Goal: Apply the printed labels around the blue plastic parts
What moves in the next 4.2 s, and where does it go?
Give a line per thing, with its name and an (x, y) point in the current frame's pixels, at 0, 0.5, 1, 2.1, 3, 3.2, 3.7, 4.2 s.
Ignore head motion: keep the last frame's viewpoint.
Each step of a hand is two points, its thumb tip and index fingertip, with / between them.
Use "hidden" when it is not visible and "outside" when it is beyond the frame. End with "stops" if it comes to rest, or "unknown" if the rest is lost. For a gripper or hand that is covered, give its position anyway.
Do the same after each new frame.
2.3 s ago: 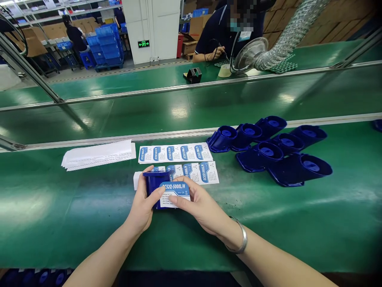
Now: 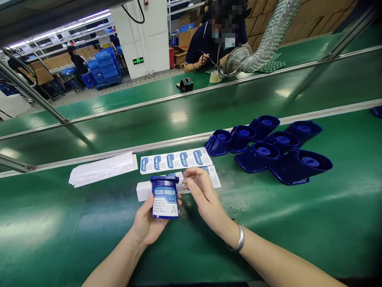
blue plastic part: (165, 197) (178, 207) (180, 201) (172, 209) (170, 211) (170, 209) (169, 209) (167, 211)
blue and white printed label: (165, 201) (175, 209) (178, 205) (168, 214) (165, 216) (166, 214) (164, 215) (162, 217)
left hand: (154, 191)/(171, 188) (164, 194)/(189, 204) (169, 199)/(178, 191) (165, 195)/(170, 190) (166, 197)/(170, 194) (170, 204)/(171, 193) (166, 201)/(170, 194) (168, 201)/(169, 195)
right hand: (189, 180)/(185, 173) (187, 184)/(176, 174) (185, 182)/(185, 170) (183, 211)/(172, 184) (182, 217)/(172, 187) (184, 211)/(175, 182) (181, 217)/(173, 185) (176, 219)/(167, 190)

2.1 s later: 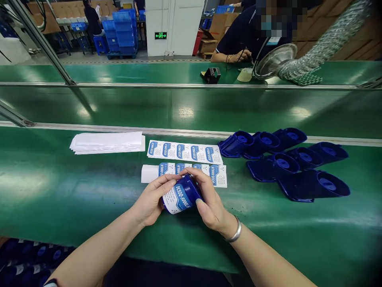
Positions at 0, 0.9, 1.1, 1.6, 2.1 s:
left hand: (175, 180)/(179, 177) (177, 182)/(180, 180) (181, 189)/(181, 179) (178, 185)/(180, 180) (180, 186)/(179, 180)
right hand: (196, 199)/(188, 171) (193, 204)/(189, 173) (197, 199)/(192, 169) (193, 204)/(191, 171) (185, 205)/(184, 175)

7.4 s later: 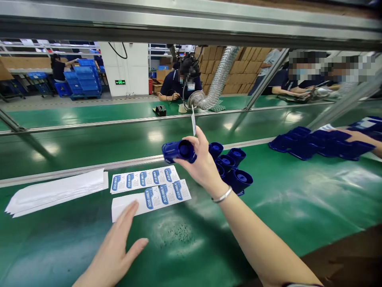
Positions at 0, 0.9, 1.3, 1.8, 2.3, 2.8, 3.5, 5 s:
blue plastic part: (179, 151) (134, 214) (138, 219) (142, 217) (144, 215) (145, 216) (144, 216) (141, 215)
blue and white printed label: (193, 121) (159, 208) (157, 215) stops
left hand: (141, 235)/(139, 204) (126, 208)/(136, 202) (136, 210)/(138, 197) (134, 209)/(130, 192) (135, 210)/(130, 193) (135, 212)/(130, 194) (136, 211)/(132, 193) (144, 217)/(128, 192)
right hand: (176, 160)/(192, 131) (155, 205)/(155, 193) (151, 211)/(157, 211) (147, 217)/(155, 213) (148, 215)/(154, 210) (147, 216)/(154, 210) (147, 215)/(155, 210) (148, 214)/(152, 209)

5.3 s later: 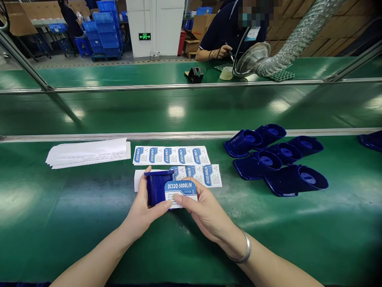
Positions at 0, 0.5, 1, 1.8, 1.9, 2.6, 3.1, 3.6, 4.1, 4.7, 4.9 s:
blue plastic part: (160, 188) (156, 189) (153, 184) (165, 197) (165, 197) (173, 200) (176, 196) (174, 194) (173, 204) (172, 198) (166, 206)
blue and white printed label: (181, 194) (174, 192) (170, 184) (172, 205) (172, 206) (169, 205) (173, 199) (172, 195) (166, 210) (167, 200) (158, 210)
left hand: (170, 197)/(151, 166) (165, 190)/(154, 170) (161, 189)/(151, 169) (166, 208)/(165, 182) (165, 209)/(165, 183) (161, 187)/(186, 199) (164, 187)/(177, 188) (185, 218)/(169, 183) (163, 186)/(172, 186) (183, 216)/(169, 185) (161, 186)/(168, 190)
right hand: (176, 194)/(176, 186) (174, 190)/(173, 185) (184, 183)/(182, 178) (185, 187)/(196, 207) (184, 187)/(192, 205) (194, 181)/(175, 167) (188, 177)/(182, 166) (187, 174)/(181, 165) (185, 211)/(177, 176) (185, 196)/(177, 174) (176, 218)/(169, 185)

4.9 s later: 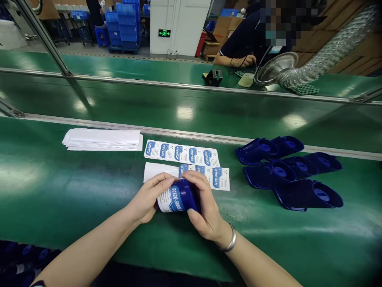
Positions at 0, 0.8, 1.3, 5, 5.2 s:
left hand: (174, 177)/(179, 183) (179, 184)/(178, 179) (180, 184)/(178, 181) unknown
right hand: (188, 208)/(184, 177) (192, 199)/(185, 173) (185, 205)/(180, 178) (185, 172)/(186, 170) (186, 172)/(190, 173)

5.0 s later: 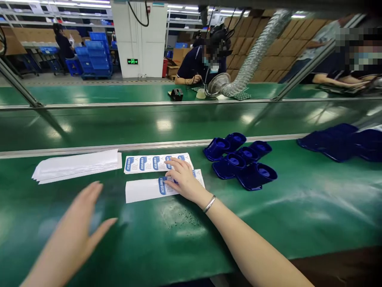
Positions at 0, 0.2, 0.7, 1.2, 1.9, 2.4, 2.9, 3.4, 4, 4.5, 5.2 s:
blue plastic part: (228, 166) (228, 166) (227, 160) (231, 157) (143, 183) (150, 192) (155, 191) stops
blue and white printed label: (167, 186) (167, 186) (237, 134) (250, 125) (181, 187) (175, 191) (174, 196) (175, 194) (172, 193) stops
right hand: (165, 181)/(166, 179) (166, 181)/(169, 181) (223, 153)/(237, 135) (228, 154)/(251, 131) (183, 185)/(188, 183) (173, 189)/(174, 181) (169, 195)/(174, 189) (169, 193)/(175, 192) (165, 192)/(172, 191) stops

